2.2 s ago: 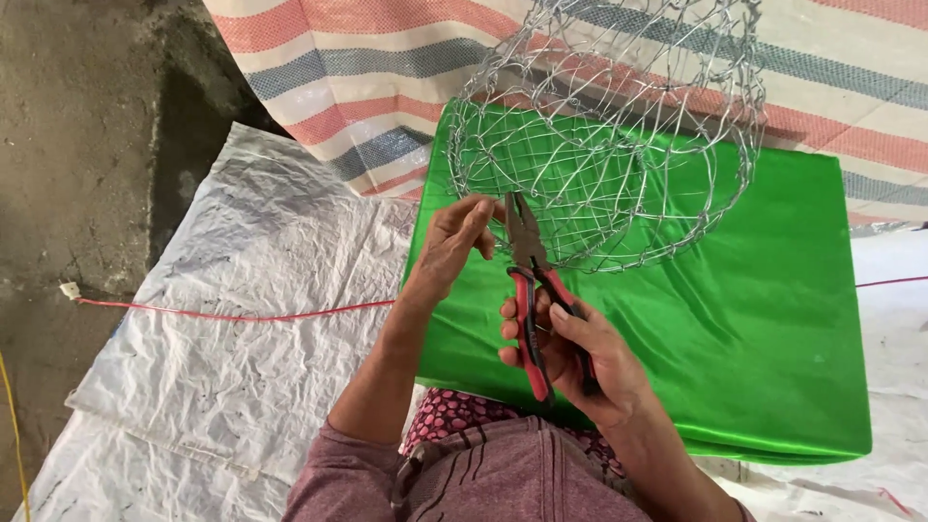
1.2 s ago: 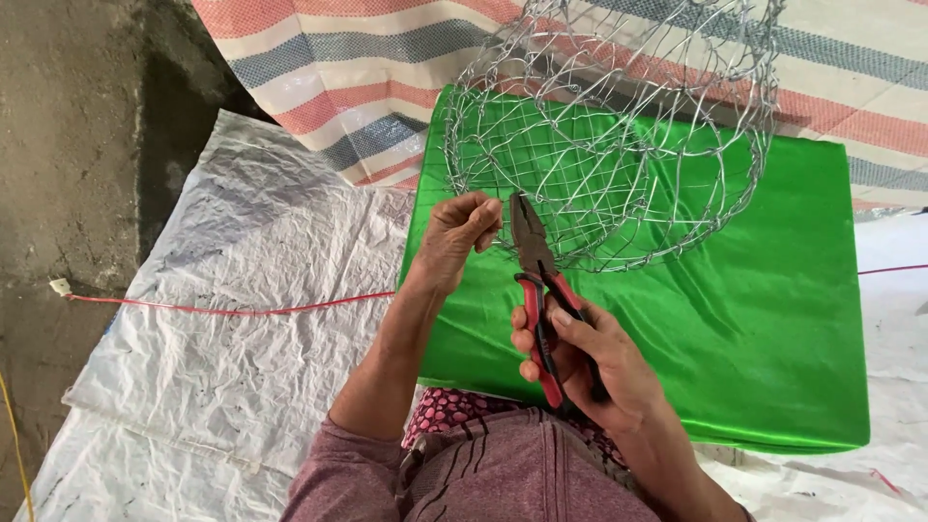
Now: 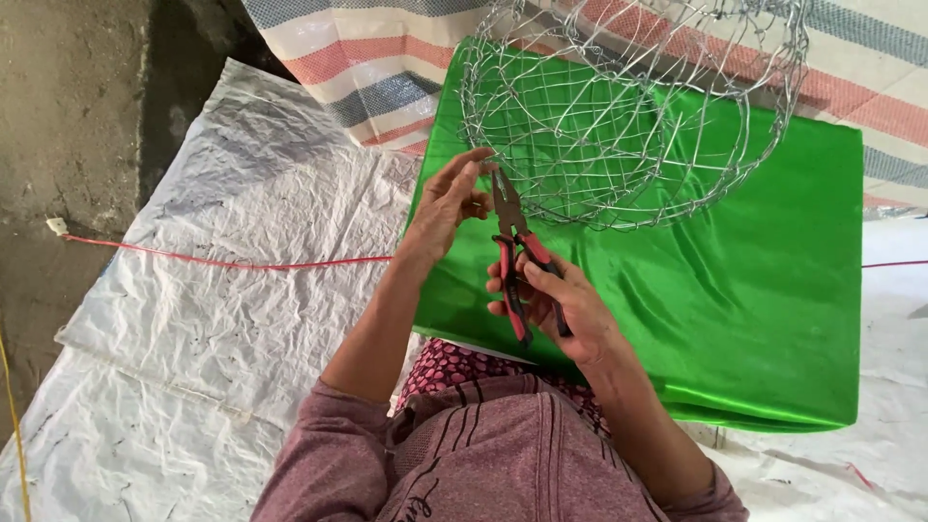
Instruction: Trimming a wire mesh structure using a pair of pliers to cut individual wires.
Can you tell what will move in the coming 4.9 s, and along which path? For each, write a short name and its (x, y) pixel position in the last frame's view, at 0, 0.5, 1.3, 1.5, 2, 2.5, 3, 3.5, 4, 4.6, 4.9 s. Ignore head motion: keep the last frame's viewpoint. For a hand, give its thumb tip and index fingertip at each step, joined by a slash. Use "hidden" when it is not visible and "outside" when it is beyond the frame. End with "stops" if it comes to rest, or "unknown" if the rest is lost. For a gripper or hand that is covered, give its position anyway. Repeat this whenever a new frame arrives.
red and black pliers: (516, 241) (512, 235) (511, 233) (515, 234) (513, 231) (516, 231) (514, 232) (517, 228) (515, 228) (526, 254) (556, 295)
wire mesh basket: (631, 96) (633, 99) (635, 99) (637, 102) (639, 102) (646, 103) (645, 106) (645, 108) (643, 110) (645, 110) (632, 103)
left hand: (472, 163)/(484, 147) (477, 166)/(488, 162) (474, 166)/(485, 166) (473, 166)/(486, 166) (475, 163)/(486, 162) (478, 162)/(489, 162) (476, 165)/(486, 169) (474, 168)/(482, 172) (479, 165)/(482, 174) (477, 162)/(483, 151) (480, 184)/(483, 180)
right hand: (532, 265)/(520, 266) (529, 264)/(518, 265) (527, 260)/(518, 262) (528, 258)/(519, 260) (530, 262)/(518, 258) (534, 259)/(522, 257) (530, 254)/(518, 254) (535, 253)/(521, 254) (526, 253)/(522, 255) (543, 280)/(532, 283) (570, 324)/(561, 323)

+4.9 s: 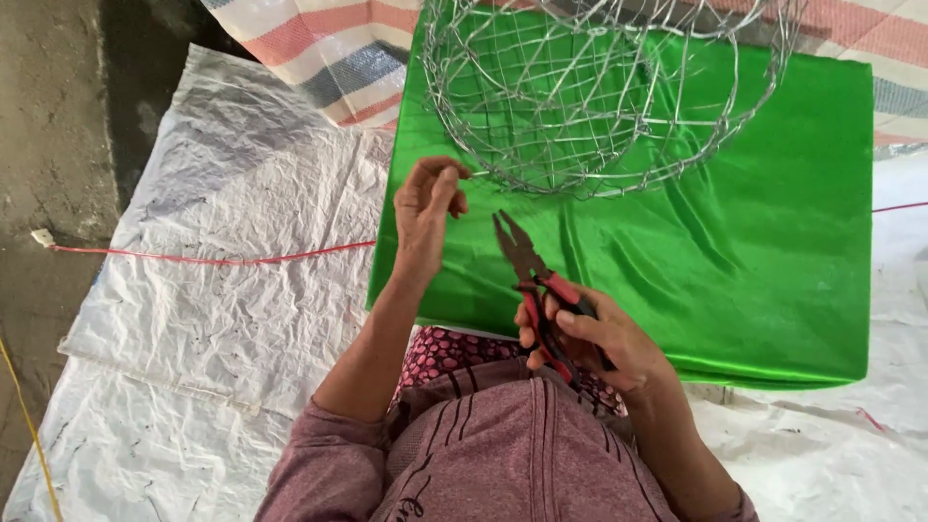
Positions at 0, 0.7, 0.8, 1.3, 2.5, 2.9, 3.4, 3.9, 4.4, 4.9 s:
red and black pliers: (539, 281) (555, 249) (555, 246) (561, 247) (567, 236) (572, 238) (565, 235) (586, 294) (637, 276) (567, 266)
left hand: (454, 171)/(457, 166) (502, 198)/(506, 165) (503, 199)/(512, 165) (501, 183)/(528, 173) (509, 197)/(529, 198) (506, 199)/(526, 202) (502, 192)/(525, 201) (477, 202)/(487, 178) (419, 167)/(430, 152) (487, 193)/(497, 175)
right hand: (555, 311)/(547, 310) (580, 278)/(563, 276) (579, 274)/(563, 272) (588, 273)/(570, 271) (611, 257)/(592, 259) (606, 257)/(595, 260) (595, 257)/(580, 257) (623, 321)/(597, 307) (660, 308)/(633, 296) (588, 292)/(575, 289)

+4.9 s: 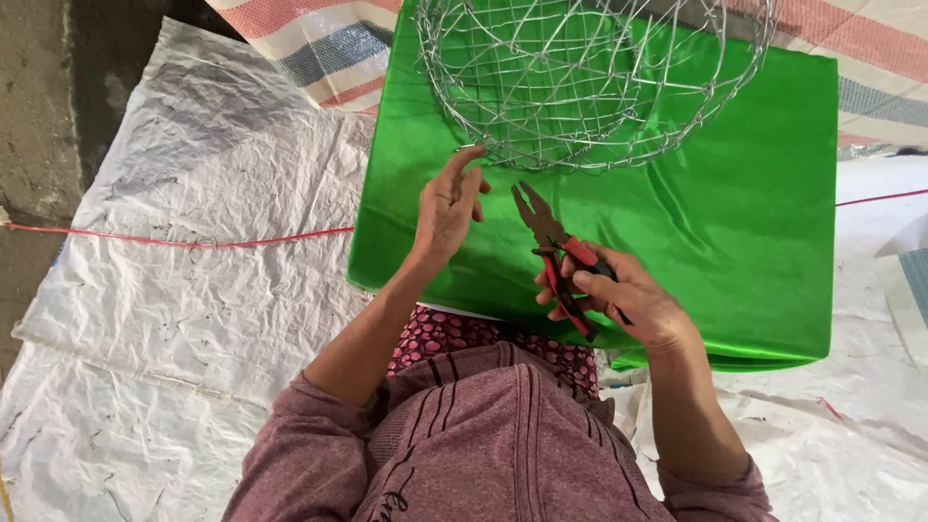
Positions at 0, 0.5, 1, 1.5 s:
red and black pliers: (557, 246) (583, 223) (583, 218) (577, 213)
left hand: (477, 172)/(487, 154) (492, 189)/(492, 170) (511, 187)/(517, 168) (502, 181)/(511, 175)
right hand: (578, 273)/(565, 270) (609, 247)/(592, 239) (617, 236)/(601, 231) (610, 227)/(595, 226)

